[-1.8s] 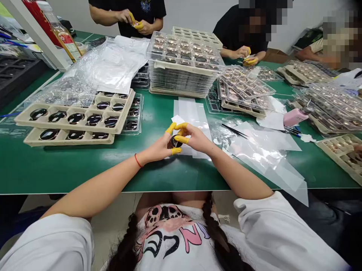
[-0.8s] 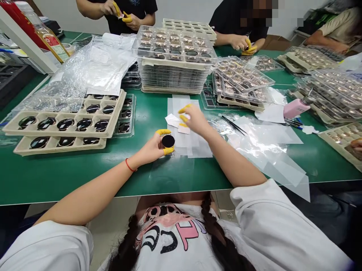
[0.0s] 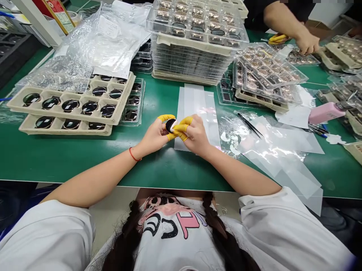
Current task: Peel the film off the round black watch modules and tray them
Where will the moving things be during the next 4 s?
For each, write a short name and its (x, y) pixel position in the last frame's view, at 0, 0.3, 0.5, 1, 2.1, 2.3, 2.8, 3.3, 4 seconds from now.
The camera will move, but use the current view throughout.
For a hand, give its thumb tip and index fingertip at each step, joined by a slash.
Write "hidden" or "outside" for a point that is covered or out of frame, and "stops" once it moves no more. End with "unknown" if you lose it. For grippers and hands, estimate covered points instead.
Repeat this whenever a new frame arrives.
round black watch module: (171, 126) (173, 127) (172, 126) (170, 122) (151, 106) (159, 111) (158, 112) (161, 118) (167, 122)
small white wiping cloth: (174, 126) (175, 117) (170, 130) (184, 119) stops
blank clear backing sheet: (179, 164) (179, 164) (179, 164) (179, 164) (184, 134) (200, 116) (260, 148) (273, 153) hidden
left hand: (179, 136)/(174, 120) (180, 137)/(175, 121) (178, 137)/(174, 121) (179, 132)/(171, 115) (164, 113)/(151, 101) (169, 118)/(158, 106) (168, 120)/(160, 109) (171, 126)/(164, 113) (172, 130)/(167, 116)
right hand: (174, 129)/(170, 129) (175, 123)/(172, 123) (174, 131)/(170, 132) (180, 125)/(181, 111) (221, 141)/(202, 149) (246, 134)/(224, 134) (255, 154)/(246, 147) (273, 148)/(278, 144) (245, 131)/(247, 124)

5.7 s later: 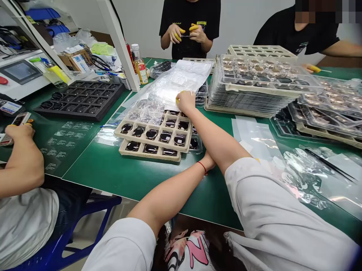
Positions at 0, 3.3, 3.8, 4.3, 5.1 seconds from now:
round black watch module: hidden hidden hidden (227, 148) (232, 138)
clear sheet of printed films: hidden hidden hidden (217, 15) outside
clear plastic bag of white sheets: (182, 84) hidden hidden (175, 92) (175, 92)

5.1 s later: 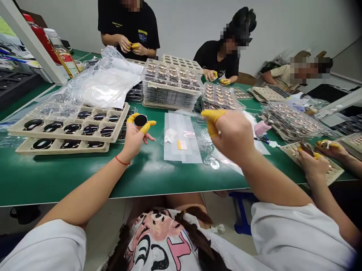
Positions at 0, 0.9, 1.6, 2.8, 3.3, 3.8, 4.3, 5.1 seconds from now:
round black watch module: (140, 120) (165, 142) (164, 139) (171, 149) (171, 148) (171, 149) (169, 147) (169, 147)
white scraper card with yellow edge: (182, 145) (182, 145) (182, 145) hidden hidden hidden (182, 145) (186, 137)
clear sheet of printed films: (187, 114) (179, 161) (179, 162) (180, 167) stops
left hand: (152, 123)/(143, 118) (171, 151)/(166, 137) (172, 144)/(164, 136) (175, 156)/(173, 143) (175, 155)/(173, 143) (175, 155)/(172, 143) (174, 152)/(170, 142) (174, 153)/(169, 142)
right hand: (209, 121)/(204, 124) (183, 143)/(181, 138) (181, 144)/(184, 143) (173, 142)/(175, 145) (172, 143)/(175, 145) (173, 142)/(175, 143) (182, 149)/(182, 141) (185, 137)/(184, 130)

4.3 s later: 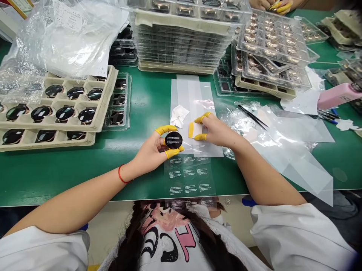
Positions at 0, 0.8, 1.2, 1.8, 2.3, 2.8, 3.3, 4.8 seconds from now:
white scraper card with yellow edge: (195, 130) (202, 124) (183, 136) (184, 129) (177, 145) (173, 140) (174, 147) (177, 142)
right hand: (195, 137)/(194, 125) (200, 126)/(199, 112) (185, 142)/(185, 133) (186, 132)/(182, 130) (187, 144)/(174, 147) (185, 140)/(173, 141) (185, 145)/(173, 148) (185, 143)/(178, 143)

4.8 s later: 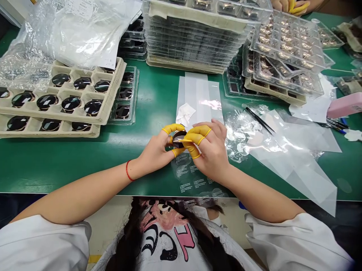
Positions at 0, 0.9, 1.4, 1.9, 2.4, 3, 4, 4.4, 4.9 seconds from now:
round black watch module: (179, 139) (179, 133) (200, 86) outside outside stops
round black watch module: hidden hidden hidden hidden hidden (174, 80) (173, 133) (172, 127) (170, 126)
small white wiping cloth: (186, 114) (186, 114) (186, 114) (186, 114) (186, 114) (186, 114) (186, 114) (188, 109) (176, 123)
white scraper card with yellow edge: (183, 141) (203, 125) (211, 119) stops
round printed protective film: (179, 138) (180, 134) (200, 85) outside hidden hidden hidden hidden hidden
left hand: (184, 149)/(182, 130) (187, 145)/(182, 126) (179, 132)/(172, 113) (175, 132)/(177, 121) (175, 129)/(181, 124) (177, 128)/(174, 111) (181, 144)/(179, 123) (181, 139)/(173, 120) (179, 138)/(172, 118)

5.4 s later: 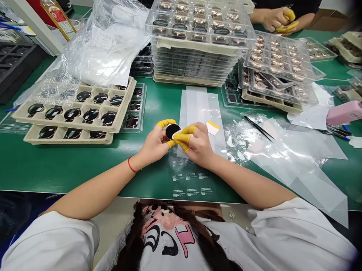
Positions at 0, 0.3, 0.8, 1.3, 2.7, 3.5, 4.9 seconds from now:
round black watch module: (173, 131) (173, 134) (173, 132) (172, 131) (183, 144) (183, 145) (180, 140)
small white wiping cloth: (176, 135) (171, 126) (190, 120) stops
left hand: (181, 142)/(174, 125) (182, 144)/(176, 128) (182, 143)/(174, 123) (181, 143)/(173, 123) (189, 155)/(185, 136) (188, 156)/(186, 137) (185, 150)/(182, 133)
right hand: (176, 137)/(172, 137) (174, 131)/(169, 131) (204, 121)/(197, 120) (200, 137)/(196, 131) (189, 136)/(193, 141) (186, 139)/(189, 141) (206, 131)/(212, 124)

